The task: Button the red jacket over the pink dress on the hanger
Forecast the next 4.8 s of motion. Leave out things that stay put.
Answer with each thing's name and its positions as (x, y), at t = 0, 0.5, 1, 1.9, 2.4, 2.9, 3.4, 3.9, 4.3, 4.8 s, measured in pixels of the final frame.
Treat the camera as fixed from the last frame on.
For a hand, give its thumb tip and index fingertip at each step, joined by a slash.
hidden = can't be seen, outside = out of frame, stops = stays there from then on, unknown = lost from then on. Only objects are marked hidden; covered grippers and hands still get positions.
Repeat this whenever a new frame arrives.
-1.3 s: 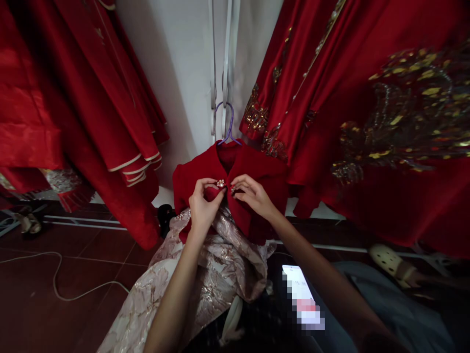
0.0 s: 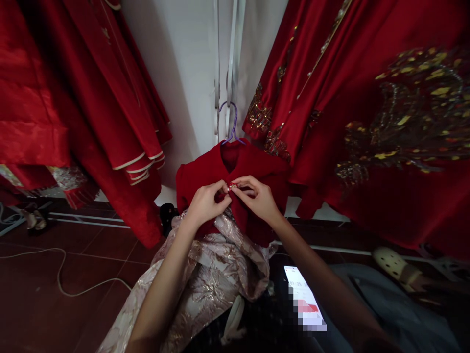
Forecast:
red jacket with flower clasps: (232, 180) (232, 181) (231, 182) (231, 185) (232, 186) (230, 186) (231, 189) stops
left hand: (228, 197)/(230, 196) (231, 196)/(232, 198) (229, 207)/(239, 194) (205, 209)/(207, 202) (208, 206)/(207, 200) (206, 204)/(204, 201) (200, 226)/(195, 215) (205, 226)/(204, 223) (221, 228)/(221, 225) (220, 227)/(218, 224)
right hand: (235, 191)/(234, 184) (235, 193)/(231, 181) (242, 210)/(243, 187) (211, 208)/(217, 195) (213, 203)/(212, 194) (211, 200)/(209, 192) (234, 206)/(231, 206) (236, 226)/(233, 222) (241, 226)/(244, 224) (222, 222)/(222, 220)

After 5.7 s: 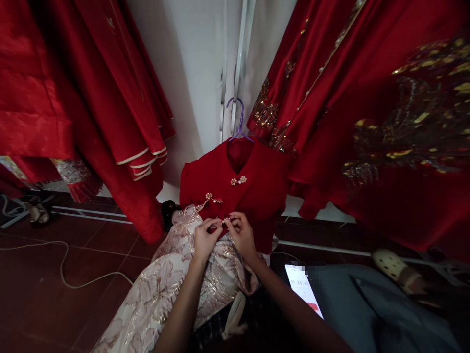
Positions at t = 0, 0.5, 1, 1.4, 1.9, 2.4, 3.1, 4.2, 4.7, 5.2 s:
red jacket with flower clasps: (235, 188) (234, 188) (234, 188) (235, 188) (235, 188) (235, 188) (240, 190) (236, 173) (203, 192) (191, 212)
pink brocade dress: (212, 270) (212, 270) (212, 270) (212, 270) (212, 270) (212, 270) (212, 270) (212, 270) (212, 270) (221, 252)
left hand: (221, 226)/(223, 222) (221, 228)/(218, 220) (224, 227)/(221, 224) (214, 213)/(217, 212) (214, 201)/(213, 200) (215, 199)/(217, 199) (244, 184)/(241, 180) (203, 167)/(203, 148) (179, 166)/(181, 163) (192, 201)/(193, 198)
right hand: (228, 221)/(229, 216) (230, 230)/(234, 220) (230, 227)/(227, 222) (231, 229)/(230, 224) (232, 229)/(230, 225) (232, 229)/(231, 225) (233, 229)/(232, 225) (239, 161)/(261, 155) (264, 151)/(272, 160) (264, 173)/(276, 168)

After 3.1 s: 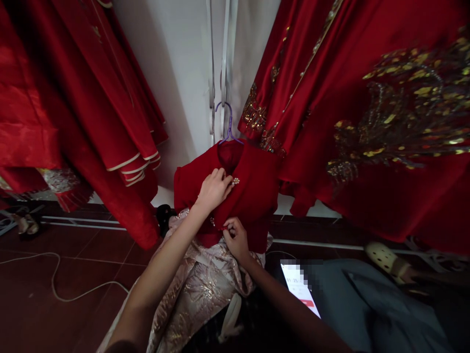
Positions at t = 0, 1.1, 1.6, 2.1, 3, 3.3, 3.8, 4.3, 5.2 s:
red jacket with flower clasps: (231, 192) (223, 177) (194, 196) (182, 216) (185, 222) stops
pink brocade dress: (204, 273) (204, 273) (204, 273) (212, 255) (215, 250) (216, 249) (214, 255) (218, 253) (219, 253)
left hand: (235, 186)/(232, 182) (194, 171)/(193, 152) (171, 170)/(173, 167) (185, 205)/(186, 202) (196, 164)/(198, 163) (191, 165)/(191, 167) (181, 192)/(181, 195) (223, 191)/(224, 190) (226, 201)/(228, 202)
right hand: (226, 231)/(225, 227) (229, 164)/(251, 157) (253, 154)/(262, 162) (254, 174)/(265, 169) (274, 158)/(273, 158) (289, 161)/(287, 161) (271, 188)/(270, 189) (258, 173)/(256, 174) (285, 156)/(283, 156)

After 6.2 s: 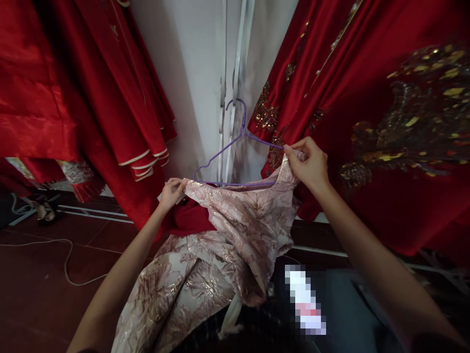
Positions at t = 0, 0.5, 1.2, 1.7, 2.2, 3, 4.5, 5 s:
red jacket with flower clasps: (189, 218) (189, 218) (189, 218) (189, 218) (191, 218) hidden (199, 190) (218, 165)
pink brocade dress: (225, 250) (224, 249) (224, 249) (224, 249) (223, 249) (230, 249) hidden (215, 246)
purple hanger: (243, 133) (243, 134) (244, 134) (243, 134) (243, 135) (233, 132) stops
left hand: (186, 184)/(187, 185) (185, 185)/(186, 185) (185, 175)/(186, 175) (189, 178)/(191, 178) (189, 202)/(193, 195) (204, 133)/(202, 144) (218, 155)/(218, 165) (216, 164)/(206, 172)
right hand: (286, 149)/(291, 151) (286, 149)/(291, 150) (285, 149)/(290, 152) (282, 151)/(287, 154) (281, 152)/(285, 154) (276, 161)/(279, 165) unknown

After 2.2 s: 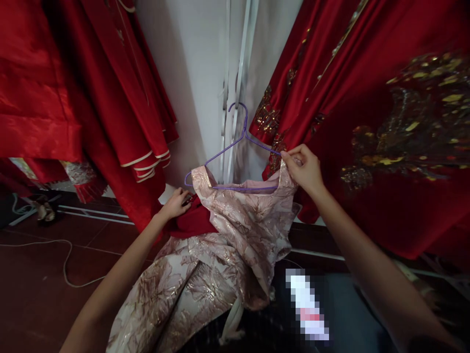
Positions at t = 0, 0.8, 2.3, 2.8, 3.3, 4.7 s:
red jacket with flower clasps: (192, 220) hidden (207, 191) (221, 167) (222, 166) (228, 172)
pink brocade dress: (225, 251) (231, 250) hidden (214, 266) stops
purple hanger: (245, 137) (236, 135) (238, 135) (238, 136) (229, 134) (241, 137)
left hand: (191, 204)/(194, 196) (207, 135)/(205, 146) (221, 157)/(220, 167) (218, 166)/(208, 174) (210, 162)/(200, 169) (210, 183)/(208, 181)
right hand: (283, 154)/(287, 157) (278, 163)/(281, 168) unknown

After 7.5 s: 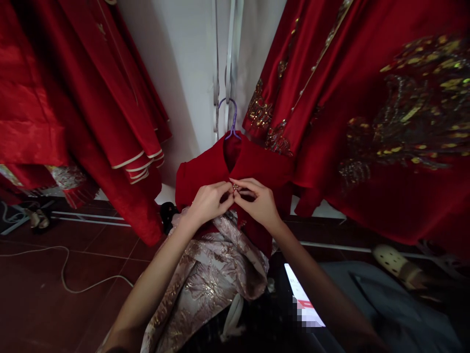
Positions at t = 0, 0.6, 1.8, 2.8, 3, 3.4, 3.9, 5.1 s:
red jacket with flower clasps: (234, 178) (234, 183) (233, 185) (233, 186) (233, 186) (232, 188) stops
left hand: (233, 196)/(234, 198) (221, 220)/(224, 204) (207, 207)/(204, 200) (206, 207)/(206, 201) (206, 207)/(207, 203) (210, 225)/(207, 214) (210, 229)/(209, 225) (209, 229)/(208, 227)
right hand: (237, 195)/(231, 180) (274, 203)/(273, 199) (212, 206)/(212, 193) (213, 202)/(209, 190) (211, 201)/(209, 191) (234, 203)/(232, 210) (237, 236)/(237, 233) (213, 224)/(212, 224)

